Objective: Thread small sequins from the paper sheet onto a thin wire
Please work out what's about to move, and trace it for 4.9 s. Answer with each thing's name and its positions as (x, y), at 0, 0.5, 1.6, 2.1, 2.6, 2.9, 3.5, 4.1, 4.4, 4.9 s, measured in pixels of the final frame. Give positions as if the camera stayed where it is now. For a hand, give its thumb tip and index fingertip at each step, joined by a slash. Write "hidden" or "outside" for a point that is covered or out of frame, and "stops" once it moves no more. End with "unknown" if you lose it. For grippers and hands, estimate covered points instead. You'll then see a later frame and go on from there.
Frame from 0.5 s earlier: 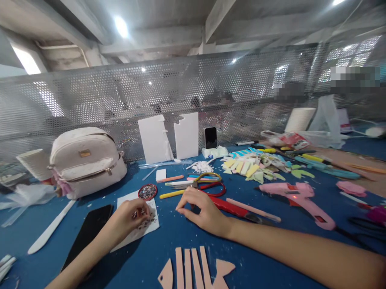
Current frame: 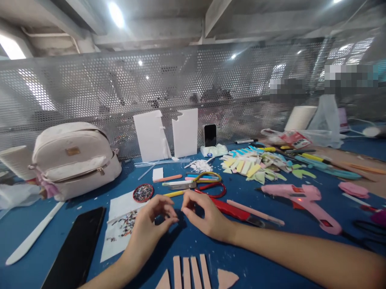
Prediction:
thin wire: (180, 212) (181, 221) stops
left hand: (177, 217)/(173, 206) (173, 217)/(164, 205) (174, 220)/(162, 205) (171, 220)/(161, 206) (172, 219)/(163, 206) (171, 220)/(163, 205) stops
right hand: (183, 209)/(189, 215) (188, 219)/(192, 223) (189, 221)/(192, 223) (189, 220)/(193, 222) (189, 219)/(194, 222) stops

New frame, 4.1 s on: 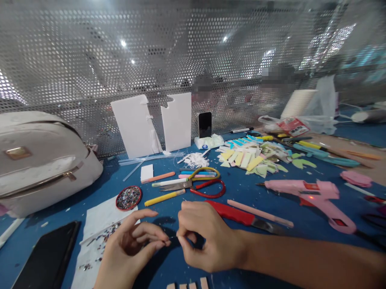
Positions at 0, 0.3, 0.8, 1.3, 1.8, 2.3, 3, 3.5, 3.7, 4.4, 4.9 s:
thin wire: (174, 237) (174, 238) (173, 238) (174, 237) (174, 237) (175, 238) (175, 239) (175, 240) (174, 240) (166, 241) (192, 214)
left hand: (165, 237)/(155, 215) (166, 238)/(155, 215) (164, 236)/(155, 216) (165, 236)/(155, 216) (164, 238)/(154, 216) (166, 237)/(155, 216) (164, 236)/(155, 216) (163, 234)/(155, 216) (164, 235)/(156, 217) (164, 234)/(162, 220) (157, 238)/(159, 231)
right hand: (186, 236)/(190, 243) (185, 236)/(190, 245) (187, 235)/(190, 244) (186, 234)/(194, 244) (187, 234)/(194, 245) (187, 234)/(193, 246) (187, 235)/(192, 248) (187, 236)/(192, 248) (186, 238)/(190, 248) (167, 244)/(169, 236) (183, 194)/(184, 200)

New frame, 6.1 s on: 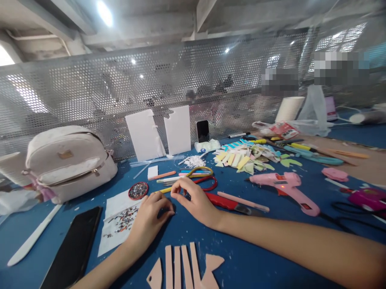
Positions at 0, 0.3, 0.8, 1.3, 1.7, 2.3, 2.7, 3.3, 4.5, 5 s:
thin wire: (171, 197) (172, 201) (170, 214) (170, 214) (170, 214) (170, 215) (170, 215) (170, 217) (182, 188) (166, 208)
left hand: (172, 207)/(173, 213) (164, 208)/(164, 213) (164, 218)/(160, 208) (165, 217)/(160, 209) (165, 217)/(162, 209) (164, 217)/(161, 208) (164, 217)/(161, 208) (163, 218)/(164, 212) (163, 215)/(165, 212) (164, 214)/(165, 207)
right hand: (173, 192)/(174, 195) (177, 197)/(178, 199) (177, 212)/(179, 213) (178, 212)/(179, 213) (178, 211)/(179, 213) (179, 211)/(179, 214) (179, 212)/(179, 214) (176, 215)/(177, 217) (184, 178)/(182, 182) (168, 205)/(172, 208)

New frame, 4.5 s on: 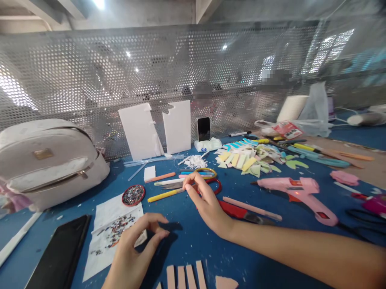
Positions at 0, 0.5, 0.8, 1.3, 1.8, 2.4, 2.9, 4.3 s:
thin wire: (185, 195) (167, 220) (171, 214) (172, 222) (170, 228) (170, 232) (168, 231) (174, 205)
left hand: (163, 228)/(165, 224) (164, 226)/(165, 217) (171, 227)/(175, 232) (163, 222)/(163, 227) (161, 229)/(156, 219) (164, 230)/(161, 222) (163, 228)/(162, 223) (177, 217)/(178, 222)
right hand: (188, 183)/(185, 187) (169, 216)/(174, 220) (174, 207)/(177, 213) (179, 219)/(183, 224) (181, 227)/(183, 230) (177, 231)/(179, 235) (172, 227)/(173, 231) (176, 199)/(177, 204)

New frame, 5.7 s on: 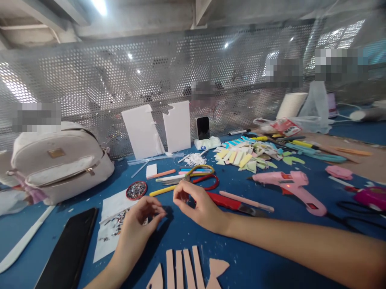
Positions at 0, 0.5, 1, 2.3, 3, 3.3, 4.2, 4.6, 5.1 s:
thin wire: (172, 203) (169, 213) (169, 217) (169, 217) (169, 218) (169, 219) (168, 220) (165, 223) (178, 190)
left hand: (165, 212)/(162, 207) (161, 217)/(156, 211) (161, 220)/(157, 207) (163, 220)/(158, 203) (163, 221)/(158, 203) (162, 220)/(158, 202) (163, 220)/(159, 198) (166, 220)/(156, 194) (164, 222)/(163, 202)
right hand: (176, 199)/(178, 203) (175, 209)/(175, 212) (176, 212)/(177, 217) (177, 213)/(178, 217) (176, 212)/(178, 217) (177, 212)/(178, 219) (173, 215)/(175, 221) (168, 220)/(168, 223) (185, 183)/(181, 187)

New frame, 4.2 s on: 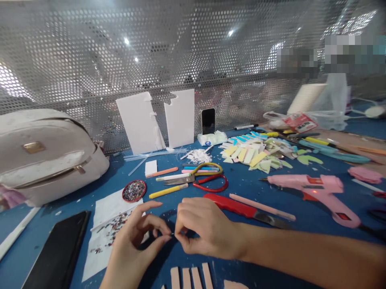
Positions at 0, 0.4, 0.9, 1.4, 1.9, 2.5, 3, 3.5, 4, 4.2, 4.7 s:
thin wire: (173, 234) (169, 236) (185, 196) (171, 234) (176, 231) stops
left hand: (166, 231)/(161, 204) (169, 232)/(157, 199) (168, 234)/(166, 210) (165, 231)/(160, 212) (163, 231)/(155, 213) stops
right hand: (179, 227)/(181, 235) (172, 232)/(171, 236) (192, 187)/(188, 192) (172, 230)/(174, 231) (184, 225)/(185, 232) stops

